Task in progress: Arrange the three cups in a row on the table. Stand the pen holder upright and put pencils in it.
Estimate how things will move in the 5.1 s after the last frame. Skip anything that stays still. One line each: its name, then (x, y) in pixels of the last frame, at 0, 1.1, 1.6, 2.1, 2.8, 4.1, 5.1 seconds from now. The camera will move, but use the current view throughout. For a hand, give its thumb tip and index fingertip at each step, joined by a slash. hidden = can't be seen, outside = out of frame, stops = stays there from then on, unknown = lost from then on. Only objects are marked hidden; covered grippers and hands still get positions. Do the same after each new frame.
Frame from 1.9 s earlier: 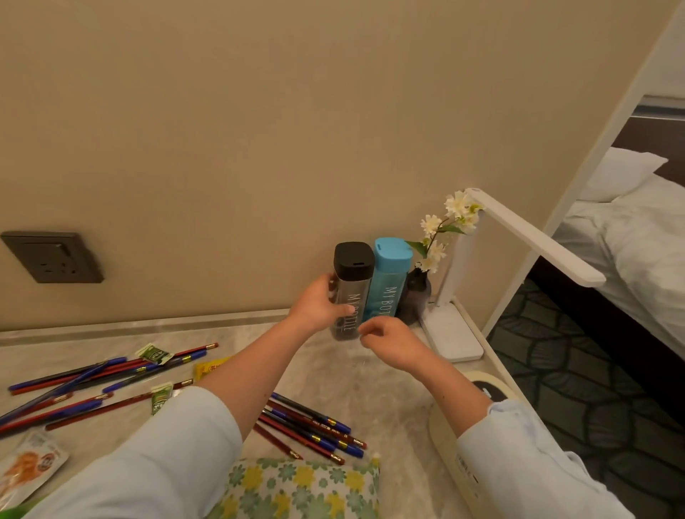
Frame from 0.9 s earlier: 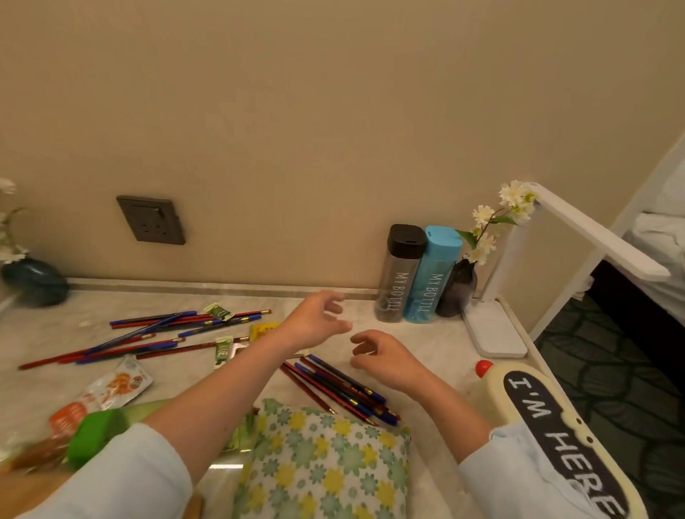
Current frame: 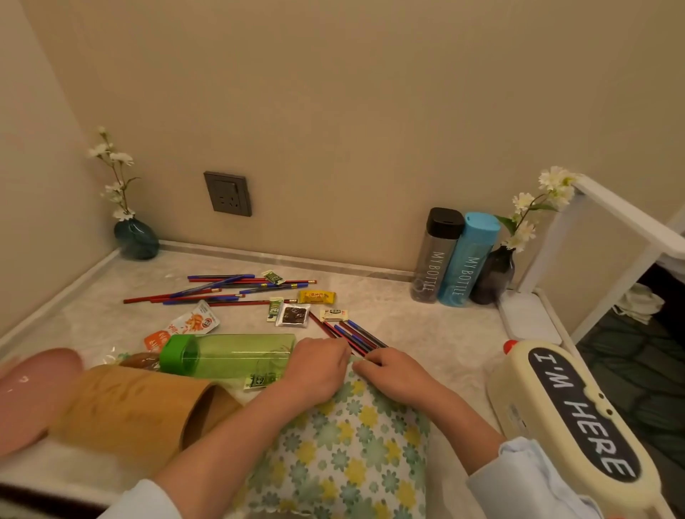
green bottle: (227, 357) (213, 345) (282, 286) (362, 245) (401, 253) (409, 250) (409, 250)
bamboo-colored pen holder: (144, 412) (144, 412) (144, 412) (144, 412) (144, 412) (144, 412) (130, 431)
left hand: (346, 347)/(341, 361) (242, 329)/(246, 299) (279, 261)/(260, 217) (367, 231)/(354, 225) (411, 265)/(396, 237) (294, 278)/(292, 265) (188, 362)/(187, 378)
right hand: (354, 361)/(373, 377) (240, 364)/(241, 326) (282, 300)/(297, 283) (360, 258)/(366, 252) (396, 286)/(400, 282) (311, 301)/(308, 289) (180, 397)/(178, 406)

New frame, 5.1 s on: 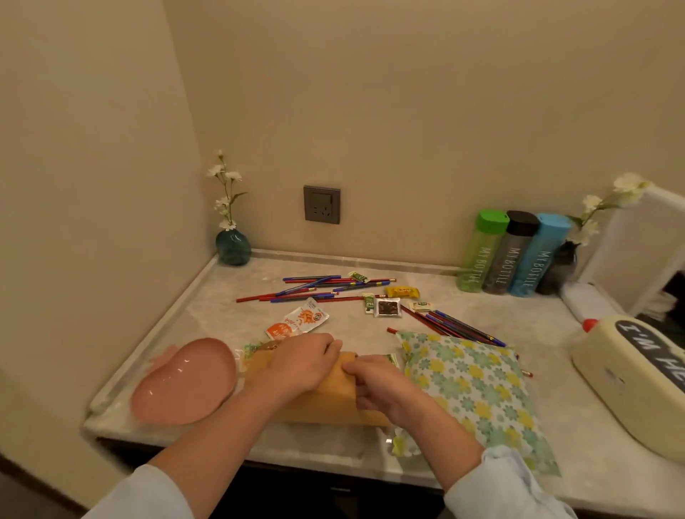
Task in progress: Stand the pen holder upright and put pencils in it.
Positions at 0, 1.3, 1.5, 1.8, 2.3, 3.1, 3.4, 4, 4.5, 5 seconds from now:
bamboo-colored pen holder: (319, 390) (454, 238) (455, 240) (454, 241) (463, 241) stops
bunch of blue pens and a pencil: (466, 329) (466, 329) (466, 329) (466, 329) (466, 329) (473, 334) (473, 332) (468, 317) (477, 248) (478, 179)
left hand: (341, 338)/(333, 355) (423, 247)/(427, 230) (427, 255)/(428, 236) (430, 256)/(428, 237) (437, 278)/(430, 259) (464, 333)/(470, 319) (466, 332)/(464, 323) (463, 320)/(455, 321) (470, 261)/(476, 265) (471, 190)/(472, 197)
right hand: (343, 365)/(344, 373) (448, 237)/(443, 240) (448, 243)/(443, 245) (447, 243)/(441, 244) (462, 261)/(454, 250) (477, 334)/(475, 328) (475, 335)/(475, 331) (482, 328)/(513, 303) (478, 246)/(471, 246) (474, 176)/(470, 169)

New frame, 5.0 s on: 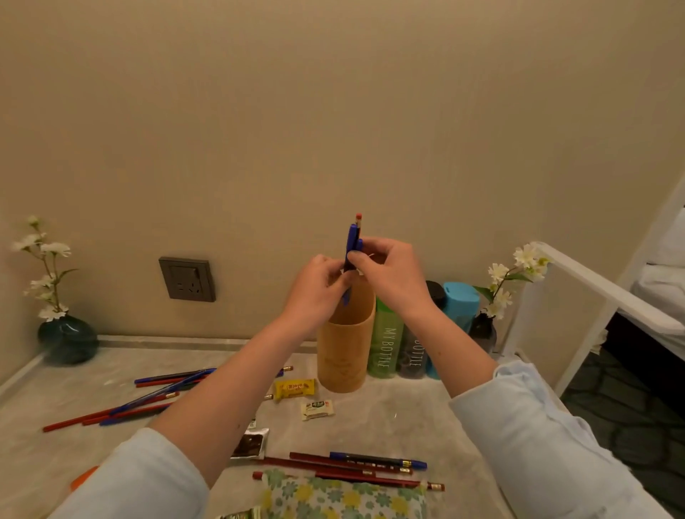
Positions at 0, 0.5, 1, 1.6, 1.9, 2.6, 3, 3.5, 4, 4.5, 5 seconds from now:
bunch of blue pens and a pencil: (352, 257) (351, 312) (343, 319) (343, 319) (343, 319) (343, 319) (343, 319) (343, 319) (343, 319) hidden hidden
bunch of red pencils and a blue pen: (359, 464) (359, 464) (359, 464) (370, 464) (360, 458) (359, 434) (372, 372) (373, 260) (374, 201) (352, 288) (337, 315)
left hand: (354, 266)/(357, 274) (346, 317)/(347, 312) (348, 365)/(327, 326) (370, 463)/(369, 427) (368, 463)/(369, 438) (368, 423)/(367, 429) (365, 378)/(372, 390) (369, 265)/(379, 279) (379, 206)/(382, 216) (352, 290)/(340, 301) (339, 331)/(317, 293)
right hand: (350, 252)/(347, 242) (350, 315)/(347, 300) (371, 367)/(365, 351) (380, 468)/(373, 438) (375, 449)/(384, 422) (376, 419)/(427, 399) (375, 367)/(373, 364) (370, 247)/(371, 242) (375, 187)/(373, 178) (348, 278)/(345, 269) (347, 325)/(368, 289)

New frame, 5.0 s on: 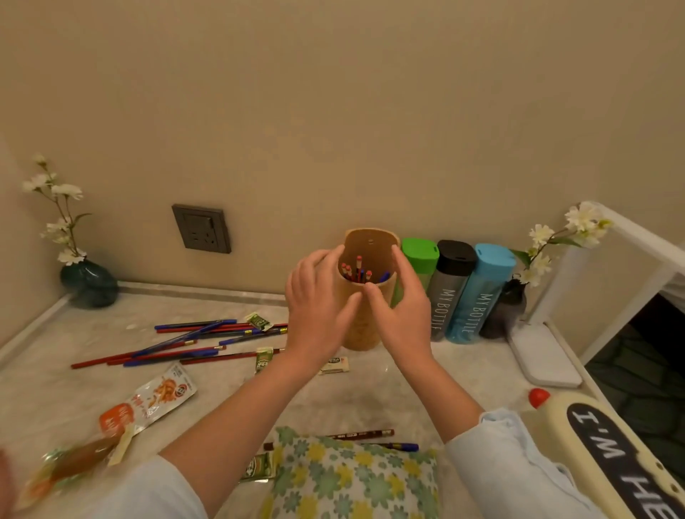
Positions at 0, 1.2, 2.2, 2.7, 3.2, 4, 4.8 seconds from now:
red pencil and blue pen pair: (362, 440) (381, 453) (388, 341) (403, 179) (380, 252) hidden hidden
left hand: (359, 290)/(338, 248) (370, 447)/(370, 429) (389, 349)/(393, 329) (405, 182)/(406, 160) (376, 241)/(378, 234) (267, 299)/(277, 280) (218, 329)/(219, 305)
right hand: (368, 284)/(393, 247) (405, 460)/(393, 428) (393, 323)/(399, 302) (406, 148)/(410, 125) (377, 235)/(378, 219) (289, 295)/(271, 278) (241, 343)/(252, 314)

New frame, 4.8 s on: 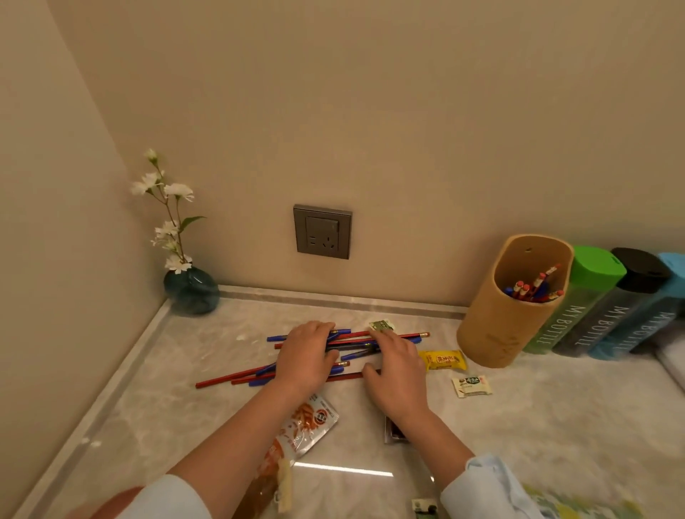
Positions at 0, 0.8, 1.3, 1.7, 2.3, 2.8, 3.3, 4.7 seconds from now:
bunch of blue pens and red pencils: (332, 339) (353, 349) (361, 333) (417, 302) (638, 194) (622, 205) (543, 276) hidden
bunch of two red pencils and a blue pen: hidden hidden (381, 339) (381, 339) (381, 339) (381, 339) (381, 339) (368, 351)
left hand: (338, 344)/(333, 315) (348, 358)/(347, 339) (364, 330)/(362, 330) (416, 306)/(423, 310) (614, 178)/(603, 176) (599, 199)/(597, 188) (524, 267)/(525, 255) (379, 359)/(375, 333)
right hand: (368, 360)/(372, 327) (374, 374)/(373, 338) (392, 328)/(398, 318) (429, 283)/(423, 277) (657, 143)/(655, 124) (632, 174)/(642, 159) (543, 265)/(540, 243) (401, 367)/(394, 361)

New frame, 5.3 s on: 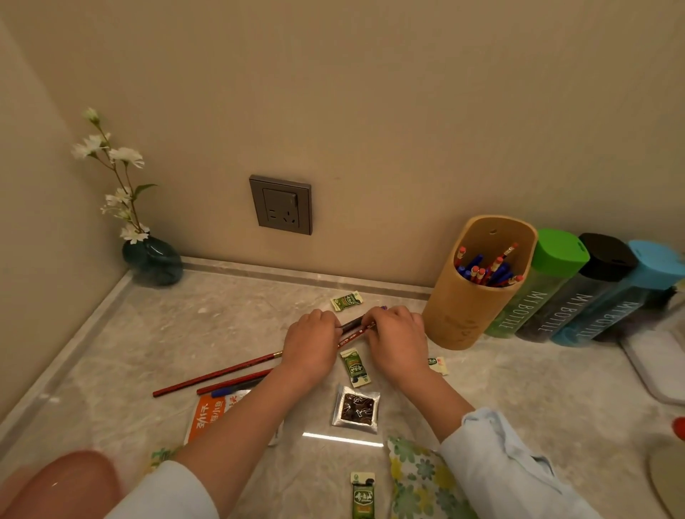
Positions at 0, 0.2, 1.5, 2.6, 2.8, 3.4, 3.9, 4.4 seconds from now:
bunch of two red pencils and a blue pen: (348, 331) (353, 329) (402, 244) (532, 207) (511, 235) (497, 272) hidden hidden
loose red pencils and a blue pen: (238, 380) (239, 385) (239, 385) (239, 385) (239, 385) (239, 385) (239, 385) (251, 383)
left hand: (339, 323)/(337, 321) (343, 324)/(346, 320) (403, 257)/(406, 270) (534, 200)/(537, 192) (506, 234)/(511, 223) (465, 255)/(468, 239) (328, 320)/(339, 309) (249, 363)/(259, 337)
right hand: (371, 323)/(361, 319) (369, 324)/(360, 318) (406, 234)/(402, 228) (547, 174)/(547, 157) (518, 216)/(516, 204) (506, 260)/(515, 227) (364, 326)/(351, 305) (284, 398)/(284, 370)

